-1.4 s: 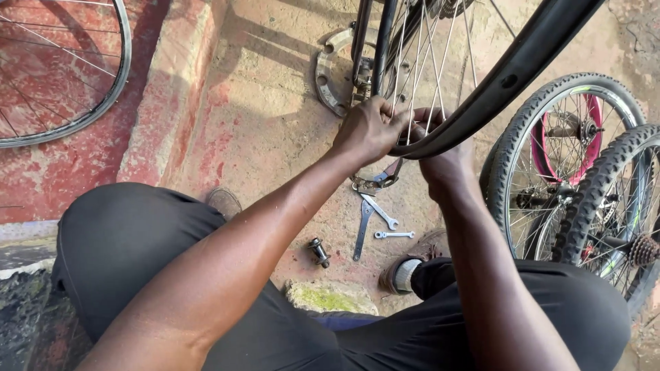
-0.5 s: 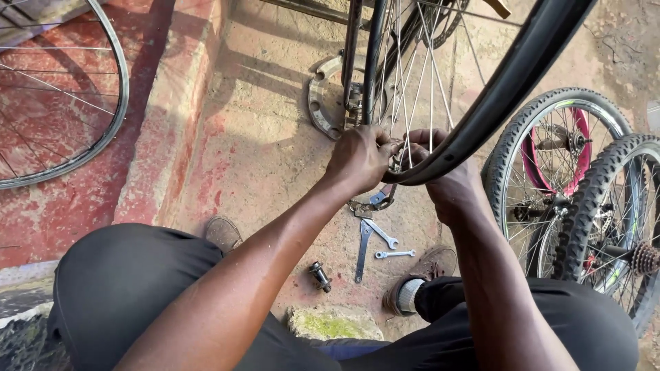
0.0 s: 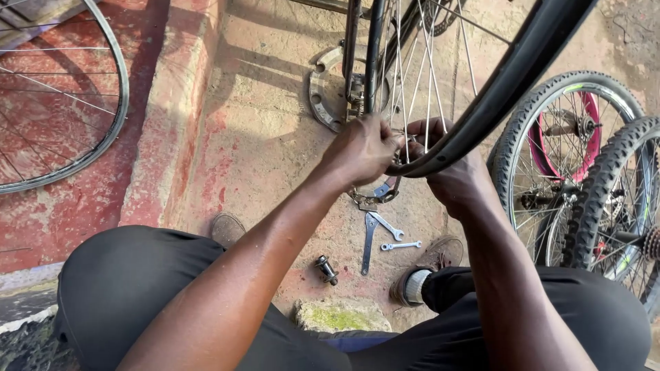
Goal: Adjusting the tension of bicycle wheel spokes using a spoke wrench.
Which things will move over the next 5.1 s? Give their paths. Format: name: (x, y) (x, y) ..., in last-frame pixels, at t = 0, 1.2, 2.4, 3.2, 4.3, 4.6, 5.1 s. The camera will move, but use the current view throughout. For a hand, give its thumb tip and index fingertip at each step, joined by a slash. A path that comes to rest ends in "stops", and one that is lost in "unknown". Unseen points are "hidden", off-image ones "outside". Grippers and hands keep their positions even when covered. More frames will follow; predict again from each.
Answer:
black bicycle wheel without tire: (459, 70) (459, 67) (468, 51) (459, 58) (468, 42) stops
left hand: (392, 144)/(391, 153) (386, 143)/(391, 144) (402, 144)/(394, 147) (409, 140)/(403, 142) (410, 115)/(407, 135) (409, 118)/(405, 131) (405, 116)/(402, 130)
right hand: (405, 144)/(410, 130) (401, 137)/(407, 127) (390, 146)/(398, 132) (410, 139)/(417, 131) (417, 134)/(421, 126) (401, 134)/(408, 128) (403, 132)/(410, 130)

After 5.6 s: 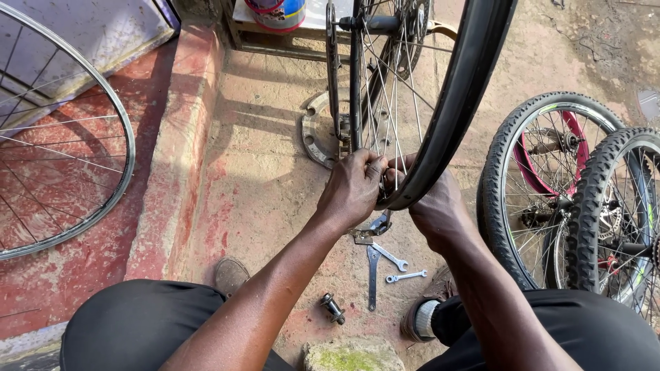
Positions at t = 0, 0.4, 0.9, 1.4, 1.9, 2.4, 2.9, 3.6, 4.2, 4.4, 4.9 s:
black bicycle wheel without tire: (425, 88) (425, 88) (426, 87) (425, 92) (421, 96) (414, 110) (432, 71) (420, 88) (420, 85) (417, 75) (411, 68)
left hand: (382, 155)/(383, 169) (381, 158)/(380, 167) (379, 182)/(370, 172) (384, 173)/(382, 172) (378, 176)/(374, 173) (384, 169)/(382, 174) (391, 160)/(391, 164) (383, 151)/(387, 169) (387, 168)/(400, 174) (393, 177)/(395, 187) (331, 198)/(337, 215)
right hand: (375, 170)/(382, 165) (378, 172)/(383, 167) (373, 172)/(377, 167) (425, 119)/(433, 117) (387, 162)/(387, 158) (382, 163)/(384, 162) (381, 171)/(383, 173) (384, 156)/(385, 164) (416, 155)/(403, 159) (392, 172)/(389, 166) (390, 180)/(391, 179)

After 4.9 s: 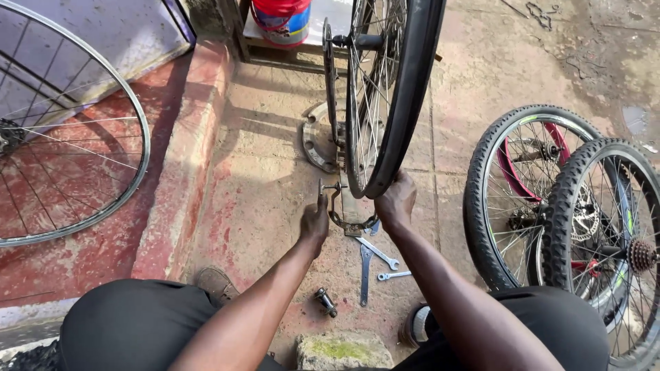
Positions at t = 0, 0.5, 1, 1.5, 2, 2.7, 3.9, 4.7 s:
black bicycle wheel without tire: (392, 85) (392, 80) (392, 80) (392, 80) (382, 74) (404, 69) stops
metal truing stand gauge bracket: (352, 224) (352, 227) (349, 224) (348, 221) (338, 214) (360, 218) (356, 211) (356, 211)
left hand: (323, 197)/(329, 214) (311, 200)/(326, 211) (324, 208)/(347, 208) (342, 205)/(350, 209) (341, 200)/(345, 202) (365, 206)/(362, 207) (325, 130)/(333, 141) (367, 159)/(362, 165)
right hand: (374, 180)/(375, 179) (413, 181)/(409, 191) (387, 199)/(365, 205) (394, 190)/(369, 203) (380, 194)/(387, 203) (390, 191)/(393, 196) (424, 140)/(418, 132) (366, 162)/(369, 159)

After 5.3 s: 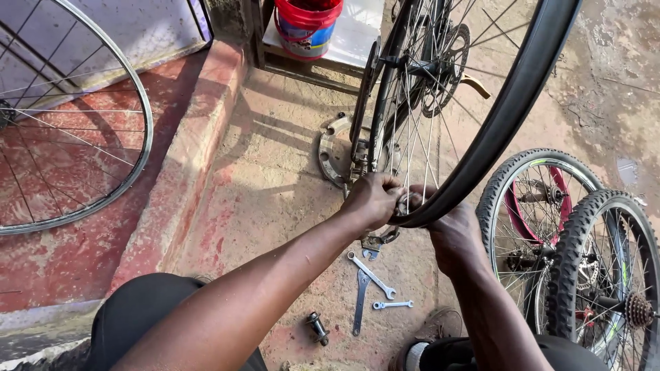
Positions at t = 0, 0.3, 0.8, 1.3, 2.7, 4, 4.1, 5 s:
black bicycle wheel without tire: (459, 103) (463, 100) (460, 102) (465, 96) (465, 80) (467, 89) (466, 87) (443, 120)
left hand: (397, 189)/(401, 192) (388, 188)/(388, 207) (399, 199)/(395, 206) (385, 204)/(389, 209) (390, 195)/(387, 197) (392, 191)/(386, 194) (393, 190)/(387, 197) (404, 177)/(384, 185)
right hand: (404, 194)/(409, 186) (413, 196)/(411, 189) (411, 201)/(417, 190) (392, 196)/(397, 187) (395, 186)/(405, 177) (384, 199)/(392, 192) (388, 199)/(394, 190) (398, 194)/(400, 192)

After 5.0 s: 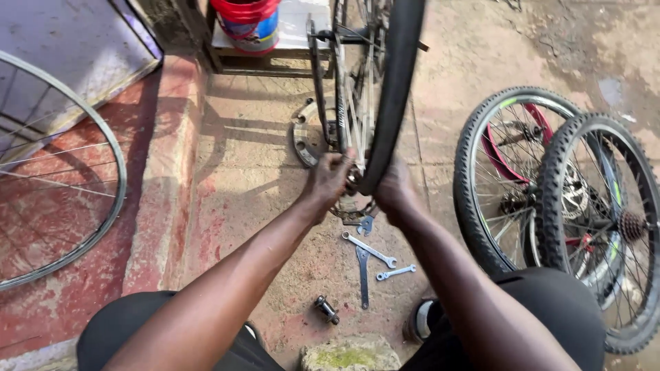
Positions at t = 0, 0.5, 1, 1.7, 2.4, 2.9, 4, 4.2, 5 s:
black bicycle wheel without tire: (379, 82) (378, 86) (375, 85) (384, 88) (364, 87) (362, 80) (371, 83) (371, 83) (379, 95)
round metal spoke wrench: (353, 177) (375, 158) (402, 135) hidden hidden hidden hidden hidden hidden
metal truing stand gauge bracket: (353, 213) (353, 213) (353, 213) (352, 215) (349, 216) (342, 225) (347, 220) (347, 220) (352, 225)
left hand: (355, 148)/(345, 160) (350, 159)/(346, 161) (350, 124)/(361, 157) (377, 133)/(381, 81) (357, 146)/(356, 158) (362, 137)/(362, 154) (374, 158)/(367, 163) (375, 156)/(367, 163) (274, 38)/(342, 28)
right hand: (349, 165)/(353, 163) (375, 149)/(376, 151) (409, 127)/(409, 120) (365, 195)/(365, 199) (367, 202)/(367, 211) (385, 218)/(376, 222) (376, 217)/(379, 216) (376, 216)/(384, 215) (417, 156)/(423, 169)

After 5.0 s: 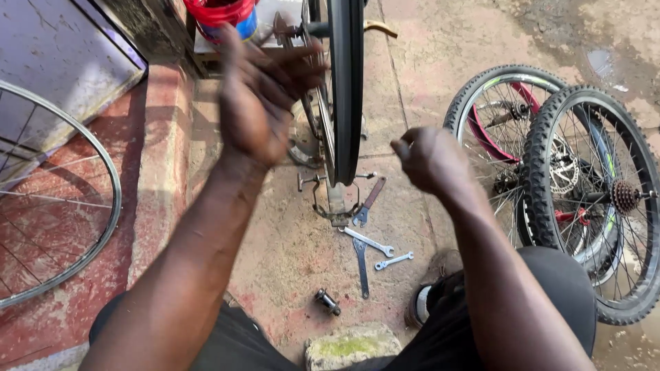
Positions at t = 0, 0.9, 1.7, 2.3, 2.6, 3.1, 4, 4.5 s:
left hand: (223, 35)/(291, 19) (318, 127)/(319, 144) (317, 129)/(317, 141) (320, 127)/(323, 141) (319, 128)/(321, 145) (323, 123)/(327, 146) (307, 121)/(318, 139) (312, 124)/(324, 147)
right hand: (391, 140)/(399, 153) (385, 163)/(386, 154) (392, 198)/(391, 196) (376, 173)/(379, 170) (373, 178)/(375, 171) (366, 192)/(371, 189) (368, 166)/(376, 176) (366, 169)/(373, 165)

